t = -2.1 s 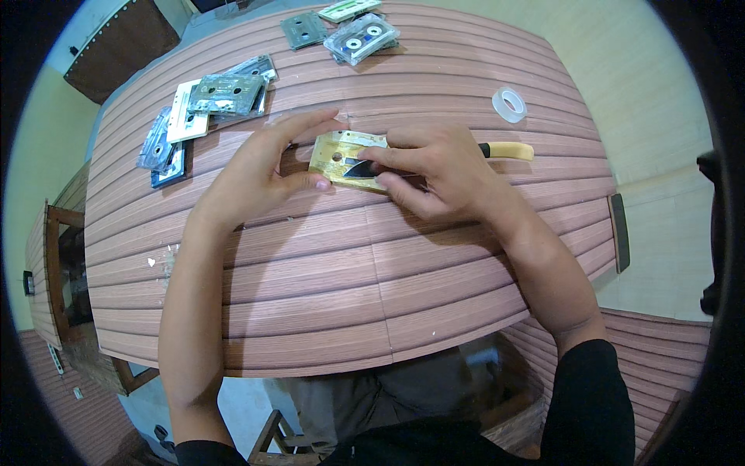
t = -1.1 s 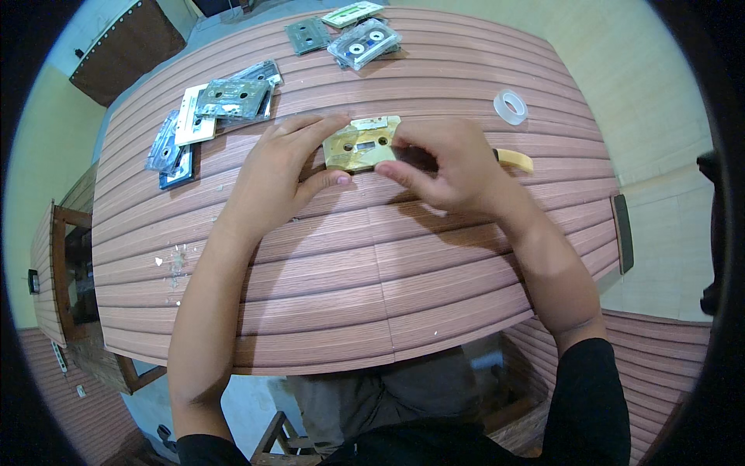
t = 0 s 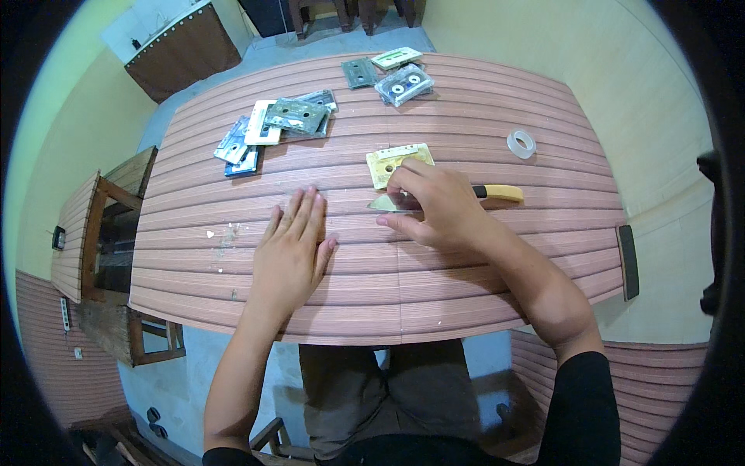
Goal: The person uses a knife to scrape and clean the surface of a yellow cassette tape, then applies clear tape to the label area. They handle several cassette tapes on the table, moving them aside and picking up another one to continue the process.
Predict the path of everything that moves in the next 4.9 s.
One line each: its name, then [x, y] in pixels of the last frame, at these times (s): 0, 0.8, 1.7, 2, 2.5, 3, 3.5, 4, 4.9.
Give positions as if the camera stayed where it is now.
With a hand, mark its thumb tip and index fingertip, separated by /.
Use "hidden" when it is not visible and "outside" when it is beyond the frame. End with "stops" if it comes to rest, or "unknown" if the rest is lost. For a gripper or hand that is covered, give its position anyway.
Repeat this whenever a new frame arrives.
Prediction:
roll of clear tape: [521, 143] [521, 143] [521, 143] [521, 143] [521, 143] [521, 143] [521, 143] [521, 143] [478, 131]
left hand: [329, 240]/[317, 196] [278, 188]/[276, 176] [276, 250]/[226, 204] [198, 210]/[216, 189] [232, 212]/[236, 195] [196, 216]/[211, 207] [203, 217]/[214, 216] [258, 240]/[259, 231] [371, 117]/[364, 89]
right hand: [386, 219]/[395, 195] [402, 216]/[402, 197] [366, 278]/[374, 201] [252, 261]/[250, 196] [336, 219]/[347, 162] [240, 249]/[234, 181] [246, 257]/[240, 183] [490, 133]/[503, 105] [462, 142]/[469, 110]

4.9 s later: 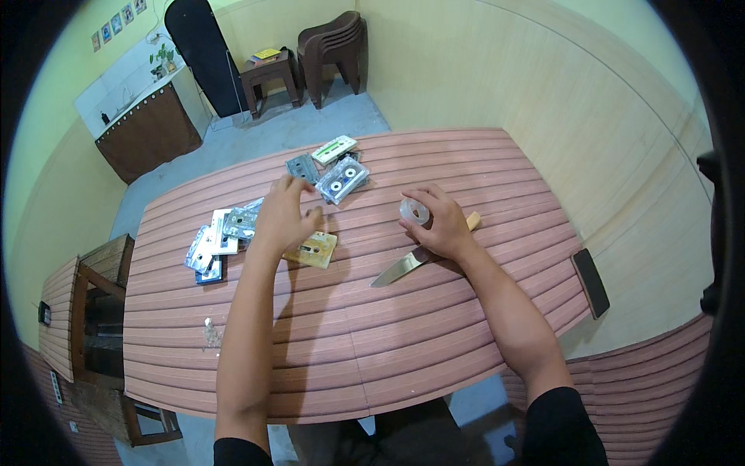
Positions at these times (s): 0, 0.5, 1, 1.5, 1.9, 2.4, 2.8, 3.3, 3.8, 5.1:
yellow cassette tape: [312, 248] [312, 248] [312, 248] [312, 248] [307, 245] [309, 219] stops
roll of clear tape: [414, 211] [420, 206] [439, 200] [437, 202] [437, 203] [437, 202] [431, 196] [426, 224] [410, 448] [375, 443]
clear cassette with white reels: [342, 179] [334, 197] [357, 302] [339, 337] [344, 327] [344, 327] [350, 345] [364, 375] [360, 383] [358, 379]
left hand: [317, 214]/[308, 187] [323, 204]/[317, 210] [344, 317]/[346, 284] [341, 298]/[346, 297] [324, 280]/[321, 259] [335, 286]/[321, 254] [350, 344]/[368, 314] [377, 417]/[380, 353] [376, 420]/[341, 355] [363, 441]/[354, 437]
right hand: [403, 222]/[405, 190] [411, 216]/[413, 179] [431, 207]/[431, 179] [431, 208]/[429, 184] [431, 207]/[428, 185] [432, 208]/[428, 184] [425, 203]/[426, 167] [417, 252]/[429, 187] outside/[405, 453] [382, 461]/[369, 449]

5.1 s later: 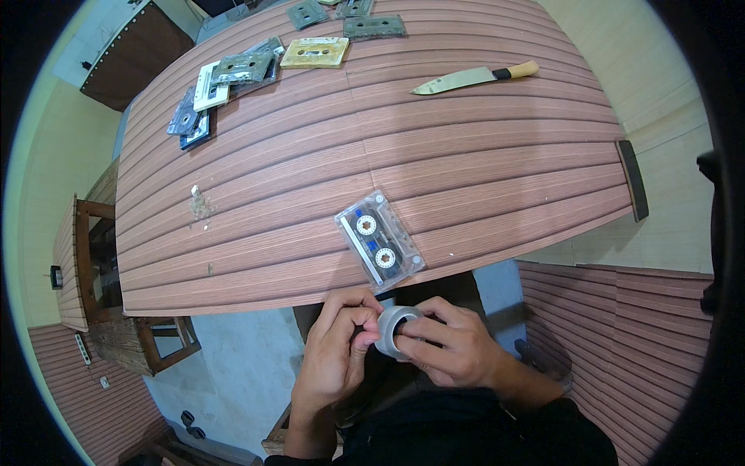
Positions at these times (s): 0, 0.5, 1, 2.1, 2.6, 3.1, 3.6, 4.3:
roll of clear tape: [398, 332] [400, 329] [395, 310] [398, 310] [399, 310] stops
left hand: [384, 329]/[373, 323] [370, 307]/[358, 304] [374, 273]/[364, 265] [378, 276]/[366, 269] [375, 277]/[363, 271] [379, 267]/[359, 254] [388, 265]/[365, 255] [386, 312]/[384, 272]
right hand: [405, 357]/[391, 340] [385, 358]/[390, 333] [392, 312]/[387, 322] [392, 316]/[390, 323] [396, 313]/[392, 321] [395, 314]/[391, 321] [396, 312]/[392, 321] [393, 313]/[390, 312]

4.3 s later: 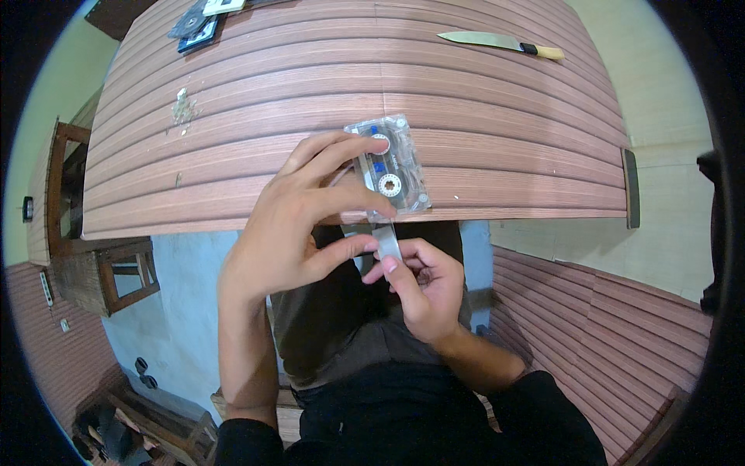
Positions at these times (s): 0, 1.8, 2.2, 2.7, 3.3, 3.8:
knife with yellow handle: [503, 43] [503, 43] [503, 43] [479, 77] [465, 200] [469, 201]
clear cassette with white reels: [388, 165] [388, 181] stops
left hand: [373, 252]/[379, 205] [386, 264]/[370, 216] [386, 264]/[369, 218] [384, 260]/[371, 188] [392, 269]/[372, 189] [390, 265]/[370, 186]
right hand: [377, 258]/[373, 258] [538, 89]/[537, 60] [510, 90]/[504, 59] [489, 84]/[484, 68] [454, 215]/[453, 197] [466, 206]/[443, 183]

